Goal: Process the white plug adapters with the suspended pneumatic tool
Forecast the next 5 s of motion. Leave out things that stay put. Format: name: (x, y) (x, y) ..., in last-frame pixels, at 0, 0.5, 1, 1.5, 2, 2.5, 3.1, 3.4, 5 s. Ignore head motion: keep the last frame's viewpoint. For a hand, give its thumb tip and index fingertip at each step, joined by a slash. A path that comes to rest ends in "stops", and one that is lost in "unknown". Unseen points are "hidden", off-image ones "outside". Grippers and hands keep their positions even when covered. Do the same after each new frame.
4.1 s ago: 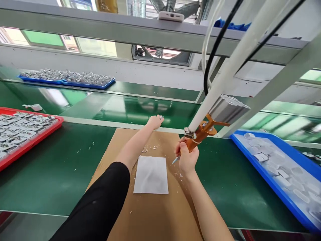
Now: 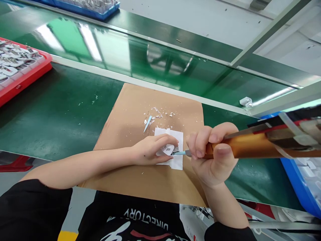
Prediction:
orange pneumatic tool with blue tip: (253, 144) (254, 144) (256, 143) (256, 143) (256, 140) (266, 118) (255, 114) (256, 109) (261, 107)
white plug adapter: (170, 149) (170, 149) (172, 148) (172, 148) (172, 144) (153, 74) (138, 69) (135, 68) (48, 37)
white plug adapter: (246, 102) (246, 102) (246, 102) (246, 102) (246, 102) (246, 102) (246, 102) (246, 102) (180, 69)
left hand: (170, 157)/(177, 147) (169, 155)/(175, 146) (169, 154)/(176, 142) (169, 154)/(176, 142) (166, 148)/(173, 136) (145, 81)/(147, 76) (134, 75)/(130, 64) (129, 74)/(126, 64) (153, 79)/(154, 79)
right hand: (220, 141)/(213, 143) (222, 141)/(212, 141) (222, 139)/(218, 143) (223, 138)/(215, 140) (223, 134)/(214, 135) (219, 119)/(216, 121) (220, 120)/(211, 121) (223, 115)/(215, 115) (221, 114)/(220, 114)

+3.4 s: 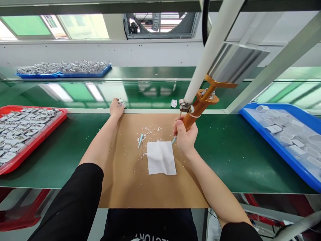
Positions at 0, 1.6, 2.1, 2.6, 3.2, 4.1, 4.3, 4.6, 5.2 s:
orange pneumatic tool with blue tip: (196, 110) (198, 108) hidden hidden (189, 119) (193, 121) (186, 124) (170, 126) (164, 127)
white plug adapter: (122, 103) (70, 102) (70, 102) (70, 102) (70, 102) (70, 102) (70, 102) (70, 102) hidden
white plug adapter: (174, 103) (138, 103) hidden hidden (78, 128) (150, 146) (152, 148) (154, 149) (155, 150)
left hand: (122, 107)/(119, 101) (139, 106)/(141, 106) (54, 131)/(52, 129) (52, 136)/(46, 131) (75, 130)/(74, 126) (151, 152)/(157, 144) (156, 153)/(158, 145) (160, 154)/(160, 145) (160, 156)/(159, 147)

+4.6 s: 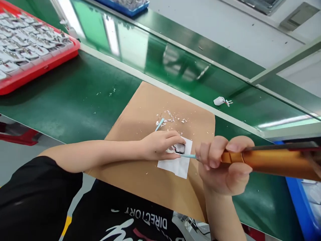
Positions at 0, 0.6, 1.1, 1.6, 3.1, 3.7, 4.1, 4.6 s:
orange pneumatic tool with blue tip: (273, 161) (258, 156) (262, 160) (265, 161) (264, 161) (296, 159) (292, 159) (295, 157)
white plug adapter: (179, 148) (180, 151) (180, 151) (180, 151) (176, 150) (179, 80) (163, 74) (163, 74)
white plug adapter: (219, 101) (219, 101) (219, 101) (219, 101) (219, 101) (193, 98) (173, 96) (148, 94)
left hand: (179, 154)/(184, 145) (180, 157)/(183, 147) (182, 160)/(182, 147) (182, 160)/(182, 147) (180, 157)/(183, 146) (180, 84)/(181, 79) (160, 69)/(161, 68) (149, 96)/(156, 86)
right hand: (244, 164)/(230, 153) (266, 172)/(228, 152) (319, 182)/(233, 154) outside/(234, 150) (307, 173)/(231, 150) (294, 168)/(232, 146) (288, 170)/(233, 147) (284, 168)/(233, 147)

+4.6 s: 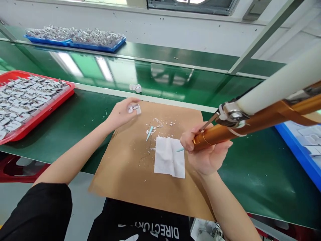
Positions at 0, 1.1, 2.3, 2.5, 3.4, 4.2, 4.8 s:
orange pneumatic tool with blue tip: (233, 129) (213, 134) (216, 135) stops
white plug adapter: (135, 108) (160, 148) (160, 147) (160, 147) (162, 148) stops
left hand: (135, 110)/(140, 101) (171, 155)/(177, 144) (174, 157)/(173, 147) (174, 157)/(173, 146) (173, 157)/(172, 148) (171, 157)/(173, 147) (170, 157)/(173, 147)
right hand: (231, 139)/(194, 134) (243, 145)/(183, 134) (240, 142)/(193, 136) (235, 141)/(193, 136) (232, 142)/(192, 136) (241, 142)/(192, 133) (233, 141)/(195, 134)

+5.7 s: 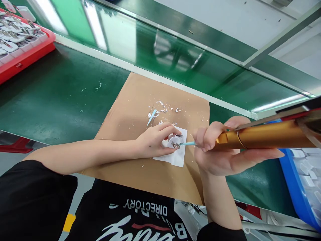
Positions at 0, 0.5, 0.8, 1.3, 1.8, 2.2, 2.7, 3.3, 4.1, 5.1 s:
orange pneumatic tool with blue tip: (266, 136) (266, 136) (265, 136) (267, 136) (277, 132) (275, 121) (271, 122) (280, 126) (273, 133) (272, 138)
white plug adapter: (174, 141) (174, 142) (175, 141) (175, 141) (174, 123) (167, 61) (157, 61) stops
left hand: (174, 146)/(178, 137) (174, 146)/(179, 137) (174, 146)/(179, 137) (172, 145)/(179, 137) (169, 126)/(174, 119) (167, 68)/(165, 63) (170, 101)/(174, 98) (171, 133)/(172, 134) (177, 133)/(174, 139) (178, 147)/(176, 148)
right hand: (286, 147)/(228, 128) (288, 146)/(229, 130) (292, 148)/(228, 129) (294, 150)/(225, 125) (281, 144)/(223, 122) (271, 141)/(222, 118) (269, 139)/(213, 118) (278, 141)/(218, 117) (276, 148)/(214, 123) (284, 152)/(215, 125)

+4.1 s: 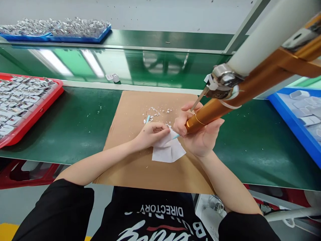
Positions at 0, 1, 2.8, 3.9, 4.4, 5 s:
orange pneumatic tool with blue tip: (221, 106) (217, 109) (222, 98) (222, 110) (212, 111) (213, 113)
white plug adapter: (251, 81) (251, 81) hidden (168, 131) (174, 139) (174, 139)
left hand: (170, 130)/(169, 136) (173, 142)/(173, 144) unknown
right hand: (224, 116)/(184, 111) (224, 117)/(184, 112) (222, 111)/(190, 109) (222, 120)/(181, 116) (227, 111)/(182, 118) (224, 113)/(187, 120)

